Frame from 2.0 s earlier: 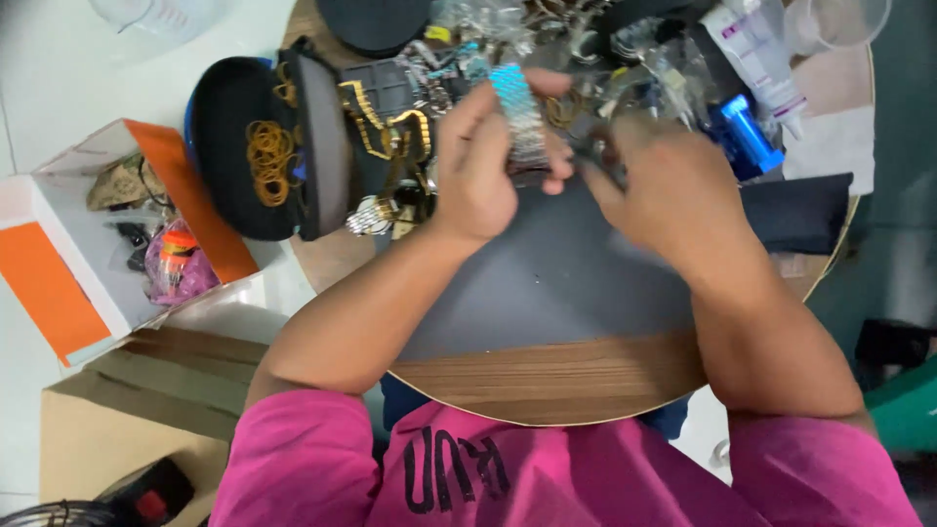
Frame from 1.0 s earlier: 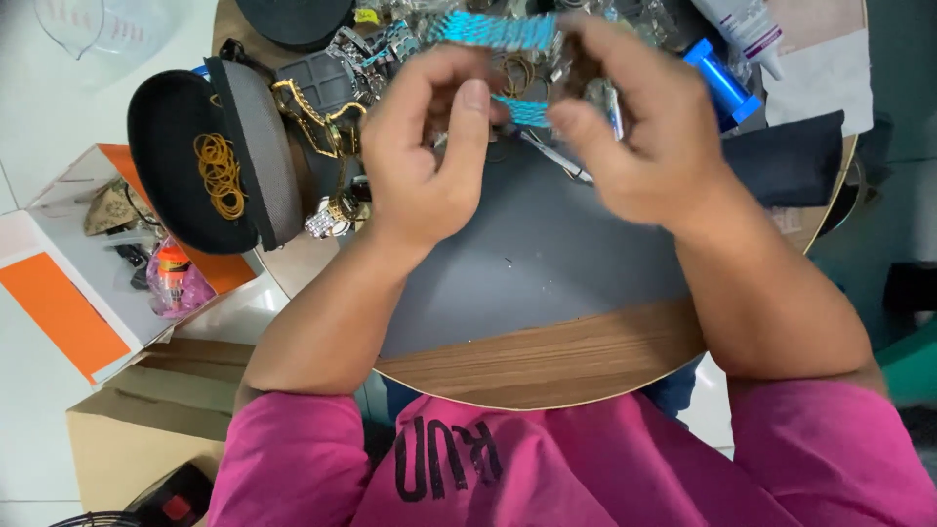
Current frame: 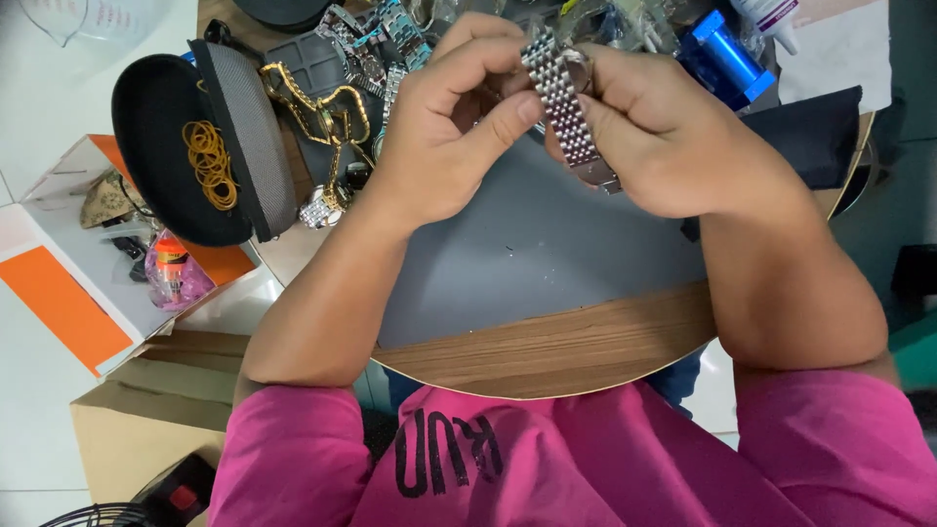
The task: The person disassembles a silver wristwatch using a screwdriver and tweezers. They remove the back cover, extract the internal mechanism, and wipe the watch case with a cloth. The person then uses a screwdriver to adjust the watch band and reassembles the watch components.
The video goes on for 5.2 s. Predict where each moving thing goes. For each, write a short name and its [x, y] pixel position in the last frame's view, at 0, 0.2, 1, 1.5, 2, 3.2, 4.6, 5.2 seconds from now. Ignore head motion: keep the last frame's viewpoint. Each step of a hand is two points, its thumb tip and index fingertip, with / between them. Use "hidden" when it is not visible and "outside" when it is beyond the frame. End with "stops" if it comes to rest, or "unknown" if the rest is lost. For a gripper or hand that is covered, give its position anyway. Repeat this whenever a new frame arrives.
silver wristwatch: [565, 108] [563, 114] [570, 174] [528, 143] [532, 115] [541, 98] [556, 119] [559, 155]
round metal watch back cover: hidden hidden hidden hidden hidden [541, 108] [556, 133] [561, 177]
left hand: [538, 102]/[544, 61] [538, 112]/[547, 68] [537, 178]/[572, 133] [490, 135]/[465, 108] [473, 115]/[504, 80] [482, 94]/[507, 99] [497, 134]/[510, 124] [510, 187]/[509, 140]
right hand: [573, 102]/[570, 138] [576, 106]/[564, 136] [569, 144]/[562, 122] [588, 166]/[572, 97] [582, 112]/[601, 111] [629, 72]/[629, 59] [657, 87]/[652, 72] [667, 128]/[681, 101]

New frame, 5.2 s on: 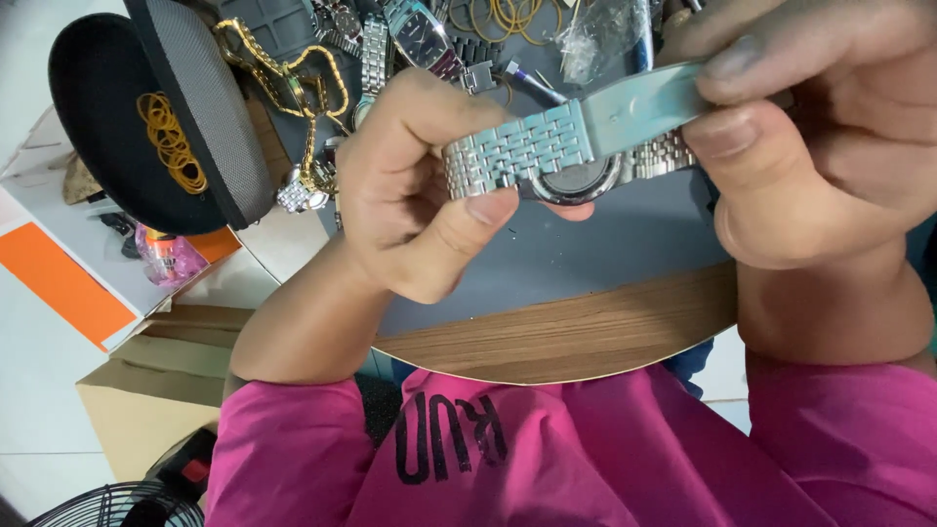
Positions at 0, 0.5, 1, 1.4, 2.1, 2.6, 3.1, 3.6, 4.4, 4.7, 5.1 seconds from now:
silver wristwatch: [571, 149] [552, 85] hidden hidden [425, 62] [410, 63] [409, 63] [439, 54] [477, 66] [475, 68] [469, 60]
small silver screwdriver with purple cap: [536, 86] [536, 86] [536, 86] [526, 124] [627, 140] hidden hidden hidden [535, 137] [502, 134] hidden
left hand: [507, 197]/[505, 134] [547, 110]/[566, 45] [448, 8]/[462, 68] [431, 7]/[461, 73] [417, 67]/[420, 38] [403, 86]/[412, 20] [402, 86]/[408, 17] [442, 71]/outside [458, 124]/[492, 34] [446, 106]/[499, 39] [438, 106]/[457, 92]

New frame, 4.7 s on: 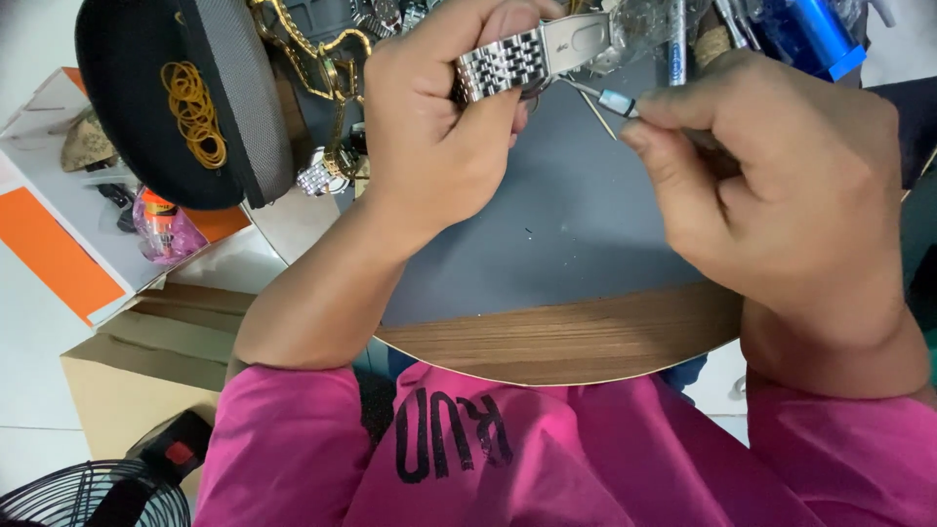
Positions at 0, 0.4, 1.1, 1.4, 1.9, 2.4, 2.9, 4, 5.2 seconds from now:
silver wristwatch: [527, 59] [523, 50] [511, 48] [512, 50] [522, 55] [499, 43] [489, 42] [495, 45] [525, 47]
small silver screwdriver with purple cap: [627, 107] [614, 96] [606, 88] [604, 89] [609, 93] [591, 83] [591, 76] [589, 72] [590, 60]
left hand: [492, 95]/[556, 32] [484, 94]/[508, 80] [486, 91]/[502, 92] [479, 93]/[498, 87] [507, 66]/[520, 73] [482, 54]/[473, 72] [470, 54]/[464, 82] [481, 47]/[483, 84] [518, 17]/[510, 69]
right hand: [641, 110]/[660, 117] [651, 96]/[655, 117] [622, 100]/[644, 105] [611, 99]/[636, 99] [630, 90]/[604, 114] [602, 88]/[582, 107] [605, 79]/[590, 97] [597, 64]/[616, 129] [600, 69]/[585, 94]

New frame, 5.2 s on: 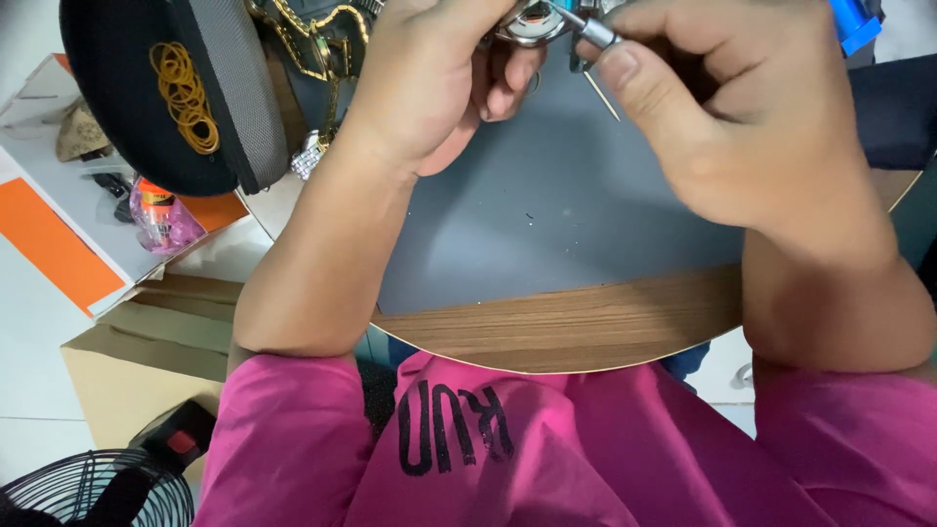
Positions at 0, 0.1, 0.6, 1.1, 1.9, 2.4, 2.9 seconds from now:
silver wristwatch: [530, 21] [532, 22] [545, 22] outside outside [557, 3] [592, 7]
small silver screwdriver with purple cap: [599, 32] [600, 37] [631, 40] [592, 120] [628, 111] [601, 173] [601, 173]
left hand: outside/[514, 44] outside/[523, 39] outside/[524, 49] outside outside [554, 12]/outside [595, 35]/[615, 11]
right hand: [609, 44]/[593, 71] [603, 54]/[603, 76] [574, 63]/[602, 49] [587, 118]/[575, 105] [641, 122]/[639, 106] [620, 33]/outside outside/[752, 11]

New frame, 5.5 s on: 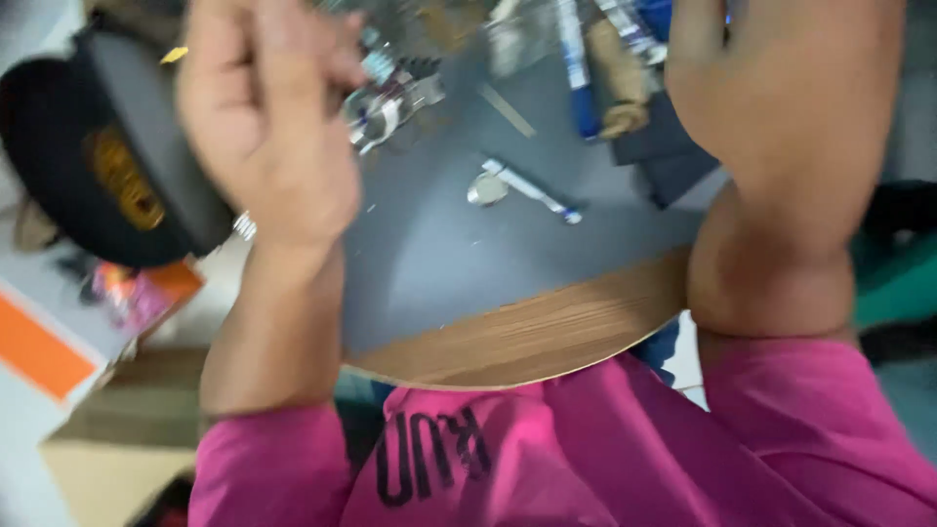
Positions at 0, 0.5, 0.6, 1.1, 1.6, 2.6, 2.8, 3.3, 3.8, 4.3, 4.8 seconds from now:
silver wristwatch: [384, 95] [373, 23] [386, 28] [400, 5] [357, 4] [406, 23] [416, 43] [421, 51] [416, 47] [411, 48] [408, 49]
pointed tool with twine-wrapped handle: [618, 76] [618, 76] [618, 76] [629, 91] [642, 111] [747, 75] [652, 179] [590, 213] [584, 209] [562, 210] [529, 224]
left hand: [277, 22]/[307, 11] [327, 37]/[334, 20] [343, 42]/[350, 19] [374, 66]/[386, 12] [332, 60]/[369, 28] [348, 60]/[397, 53] [368, 79]/[411, 74] [377, 89]/[424, 88] [370, 83]/[425, 81] [366, 74]/[422, 71] [367, 74]/[410, 87]
right hand: outside/[745, 27] [660, 34]/[665, 49] [660, 39]/[654, 58] [637, 76]/[636, 28] [670, 73]/[617, 113] [705, 115]/[712, 4] [567, 189]/[577, 98] [508, 211]/[535, 134] [503, 208]/[533, 132] [488, 190]/[513, 146] [474, 199]/[485, 159]

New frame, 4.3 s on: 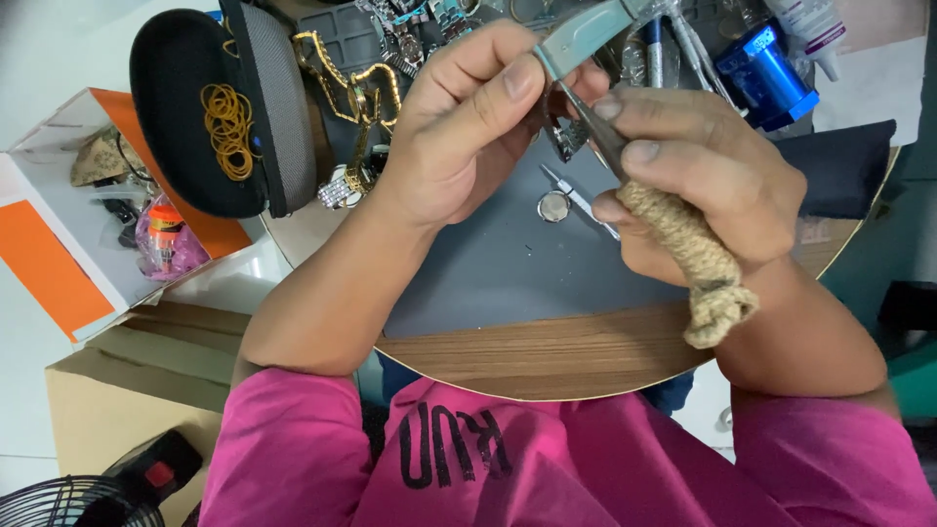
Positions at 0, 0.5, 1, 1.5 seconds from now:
pointed tool with twine-wrapped handle: [666, 220] [631, 228] [681, 202] [694, 202]
left hand: [533, 75]/[572, 83] [533, 76]/[555, 94] [544, 79]/[562, 94] [551, 82]/[564, 103]
right hand: [595, 194]/[635, 158] [581, 199]/[604, 165] [605, 179]/[633, 140] [616, 189]/[649, 138]

